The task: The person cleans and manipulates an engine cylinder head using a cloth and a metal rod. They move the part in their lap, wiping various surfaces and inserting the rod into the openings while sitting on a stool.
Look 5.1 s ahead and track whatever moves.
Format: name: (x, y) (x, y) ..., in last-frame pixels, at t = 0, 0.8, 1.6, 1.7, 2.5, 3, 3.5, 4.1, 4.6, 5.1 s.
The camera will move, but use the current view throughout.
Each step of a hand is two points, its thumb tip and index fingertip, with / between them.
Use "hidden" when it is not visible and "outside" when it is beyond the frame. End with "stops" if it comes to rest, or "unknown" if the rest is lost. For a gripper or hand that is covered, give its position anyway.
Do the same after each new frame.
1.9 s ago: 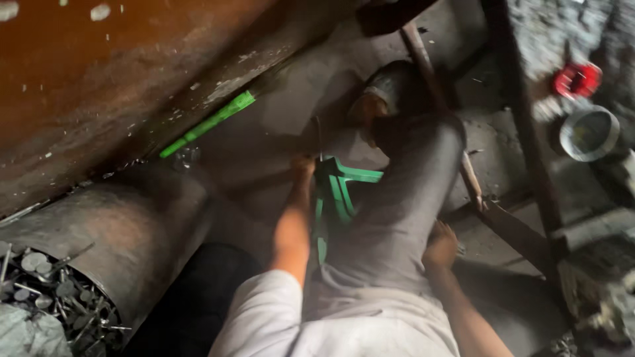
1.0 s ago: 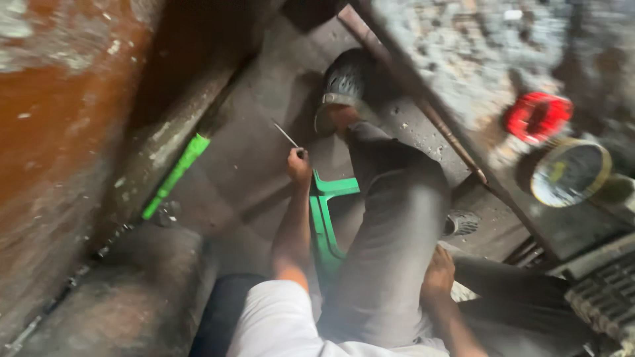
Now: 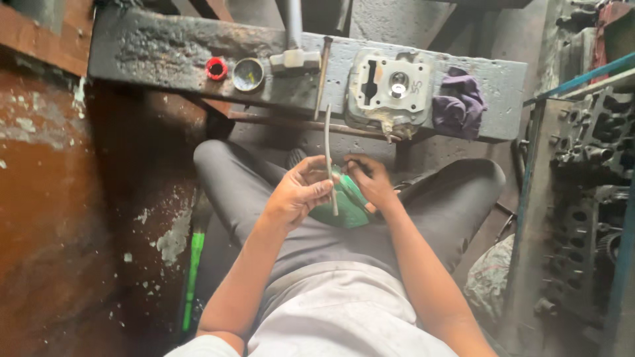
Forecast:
thin grey flexible tube: (328, 161) (356, 207) hidden hidden (363, 209) (351, 186) (360, 185) hidden hidden hidden
small steel engine valve: (398, 90) (398, 90) (400, 103) (396, 106) hidden hidden hidden hidden (377, 130) (378, 129)
left hand: (327, 184)/(329, 162) (356, 222)/(360, 209) (399, 145)/(398, 102) (391, 137)/(393, 105) (389, 149)/(388, 119) (393, 151)/(392, 122) (389, 149)/(389, 124) (388, 152)/(388, 126) (384, 144)/(386, 113) (345, 166)/(345, 164)
right hand: (351, 165)/(346, 161) (362, 175)/(353, 168) (375, 153)/(376, 140) (373, 155)/(374, 140) (367, 157)/(363, 144) (372, 157)/(370, 155) (372, 155)/(367, 150) (369, 159)/(364, 156) (366, 173)/(364, 164) (364, 181)/(368, 167)

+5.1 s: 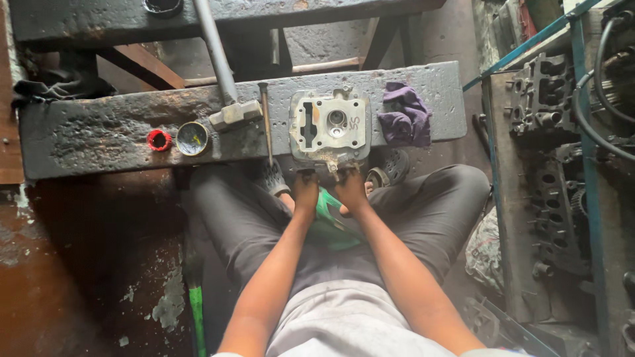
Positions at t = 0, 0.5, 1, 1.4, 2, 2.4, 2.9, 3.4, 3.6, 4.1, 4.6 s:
small steel engine valve: (336, 132) (334, 132) (330, 143) (332, 141) (333, 140) (331, 137) (331, 138) (329, 146) (324, 155) (331, 141) (333, 138)
left hand: (316, 178)/(315, 175) (321, 165)/(330, 162) (324, 172)/(333, 172) (325, 170)/(335, 173) (328, 182)/(333, 184) (323, 178)/(329, 176) (328, 181)/(331, 180) stops

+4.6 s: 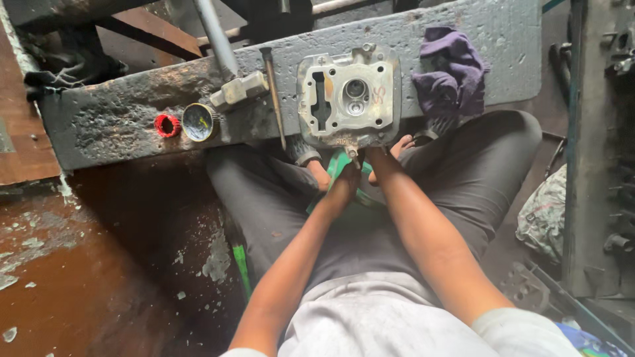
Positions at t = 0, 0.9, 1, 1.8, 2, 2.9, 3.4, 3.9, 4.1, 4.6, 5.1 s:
small steel engine valve: (355, 108) (354, 113) (353, 113) (343, 110) stops
left hand: (354, 158)/(360, 159) (350, 176)/(359, 167) (359, 194)/(357, 178) (364, 147)/(318, 105) (365, 147)/(318, 104) (363, 147)/(316, 108) (329, 142)/(284, 114) (344, 158)/(341, 148) (348, 156)/(350, 150) (349, 154)/(344, 151) (344, 148)/(346, 144)

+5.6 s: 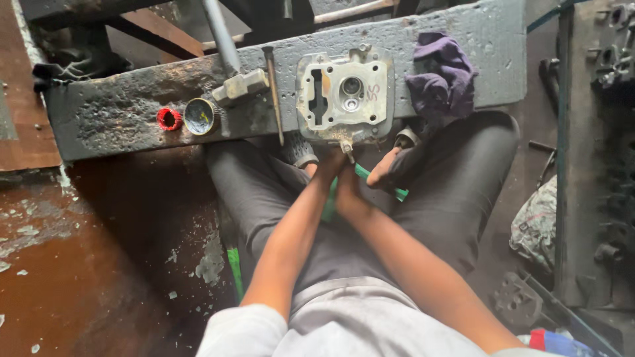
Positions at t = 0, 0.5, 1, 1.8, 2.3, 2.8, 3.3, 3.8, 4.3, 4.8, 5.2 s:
small steel engine valve: (351, 104) (366, 100) stops
left hand: (349, 139)/(353, 139) (356, 140)/(361, 144) (357, 144)/(366, 151) (234, 119)/(205, 110) (230, 120)/(208, 116) (231, 124)/(209, 118) (230, 122)/(207, 117) (228, 123)/(207, 118) (231, 122)/(211, 117) (240, 144)/(232, 114) (372, 149)/(356, 109)
right hand: (329, 175)/(334, 167) (361, 147)/(367, 142) (372, 142)/(377, 139) (365, 147)/(369, 138) (361, 147)/(366, 142) (365, 149)/(368, 135) (363, 149)/(366, 143) (366, 153)/(361, 144) (369, 150)/(369, 140) (363, 152)/(368, 140) (362, 147)/(363, 146)

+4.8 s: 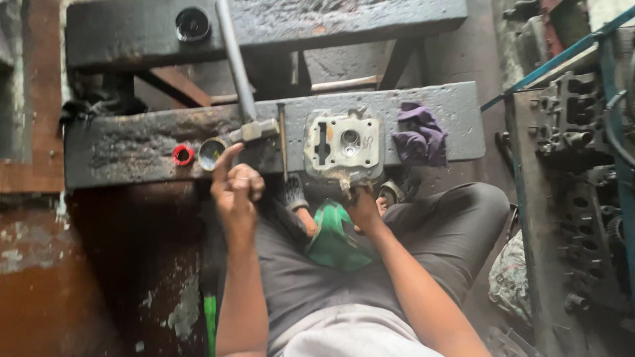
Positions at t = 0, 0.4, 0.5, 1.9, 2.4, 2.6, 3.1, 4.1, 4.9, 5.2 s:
small steel engine valve: (349, 151) (350, 153) (348, 154) (346, 152) (342, 137) (343, 146) (343, 150) (352, 154) (348, 157) (344, 157)
left hand: (247, 176)/(242, 154) (356, 188)/(343, 155) (357, 188)/(345, 157) (357, 189)/(348, 157) (440, 177)/(425, 128) (454, 167)/(440, 122) (408, 246)/(406, 230) (346, 200)/(346, 193) (344, 195)/(347, 193) (346, 195)/(349, 200)

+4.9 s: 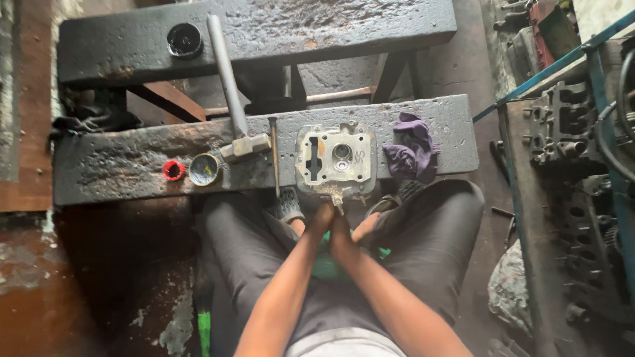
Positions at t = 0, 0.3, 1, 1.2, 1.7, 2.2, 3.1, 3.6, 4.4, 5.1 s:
left hand: (339, 204)/(342, 201) (341, 204)/(344, 208) (337, 216)/(347, 218) (334, 205)/(342, 209) (335, 212)/(344, 216) (338, 214)/(347, 214) (337, 210)/(346, 218) (333, 215)/(341, 220) (335, 207)/(345, 205) (336, 194)/(345, 196)
right hand: (334, 212)/(339, 206) (332, 211)/(337, 206) (354, 184)/(359, 181) (332, 218)/(340, 210) (346, 202)/(354, 197) (357, 186)/(365, 182) (352, 179)/(363, 174) (339, 194)/(351, 181) (355, 178)/(371, 179) (336, 215)/(345, 211)

